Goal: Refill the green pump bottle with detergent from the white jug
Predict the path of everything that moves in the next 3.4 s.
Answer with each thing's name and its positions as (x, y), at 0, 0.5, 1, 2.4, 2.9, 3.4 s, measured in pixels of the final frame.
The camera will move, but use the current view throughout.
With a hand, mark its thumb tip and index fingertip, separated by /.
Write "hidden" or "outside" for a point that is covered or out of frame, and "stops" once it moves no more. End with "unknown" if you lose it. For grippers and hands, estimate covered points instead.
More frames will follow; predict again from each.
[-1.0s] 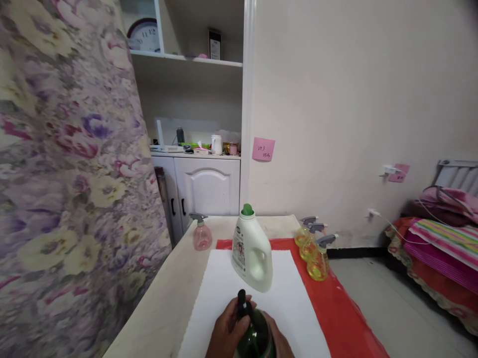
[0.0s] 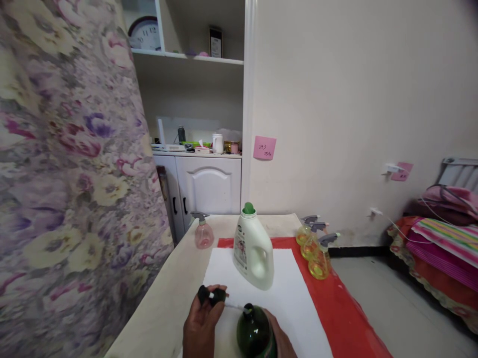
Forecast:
black pump head with tube: (217, 296) (220, 306) (194, 295) (198, 301) stops
left hand: (223, 298)/(215, 288) (231, 308)/(221, 295) (196, 296)/(190, 289) (202, 296)/(194, 302) (191, 304)/(176, 305) (244, 334)/(243, 304)
right hand: (255, 330)/(256, 308) (257, 334)/(255, 309) outside/(259, 306) unknown

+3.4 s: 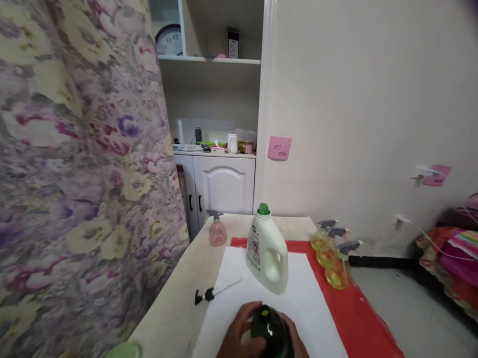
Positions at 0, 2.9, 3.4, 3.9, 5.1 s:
white detergent jug: (266, 252) hidden hidden hidden (341, 325)
left hand: (259, 335)/(257, 304) (269, 327)/(273, 309) (268, 327)/(273, 310) (270, 324)/(275, 307) (274, 322)/(277, 308)

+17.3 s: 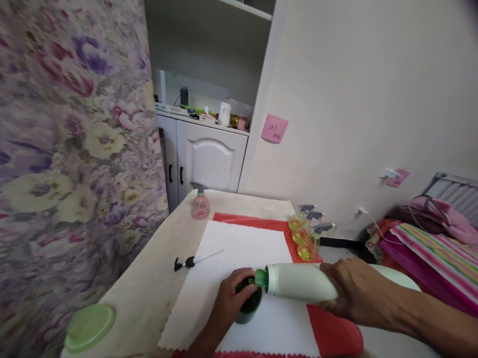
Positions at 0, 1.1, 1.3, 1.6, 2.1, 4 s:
white detergent jug: (322, 283) (322, 283) (322, 283) (322, 284) (323, 284) (246, 232)
right hand: (328, 302)/(326, 291) (328, 302)/(327, 291) (327, 302)/(326, 291) (327, 302)/(326, 291) (327, 303)/(326, 291) (257, 231)/(262, 241)

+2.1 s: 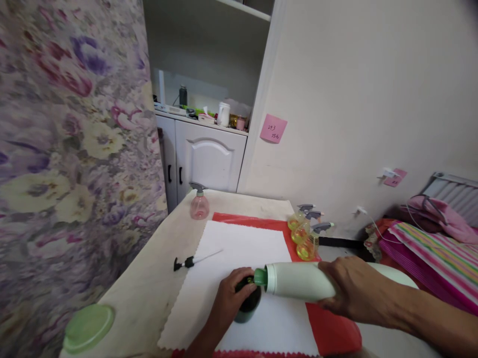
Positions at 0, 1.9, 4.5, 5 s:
black pump head with tube: (190, 262) (190, 262) (203, 267) (225, 259)
white detergent jug: (321, 282) (245, 233) (249, 231) (249, 231)
right hand: (325, 302)/(325, 290) (256, 230)/(261, 241) (241, 319)/(252, 278) unknown

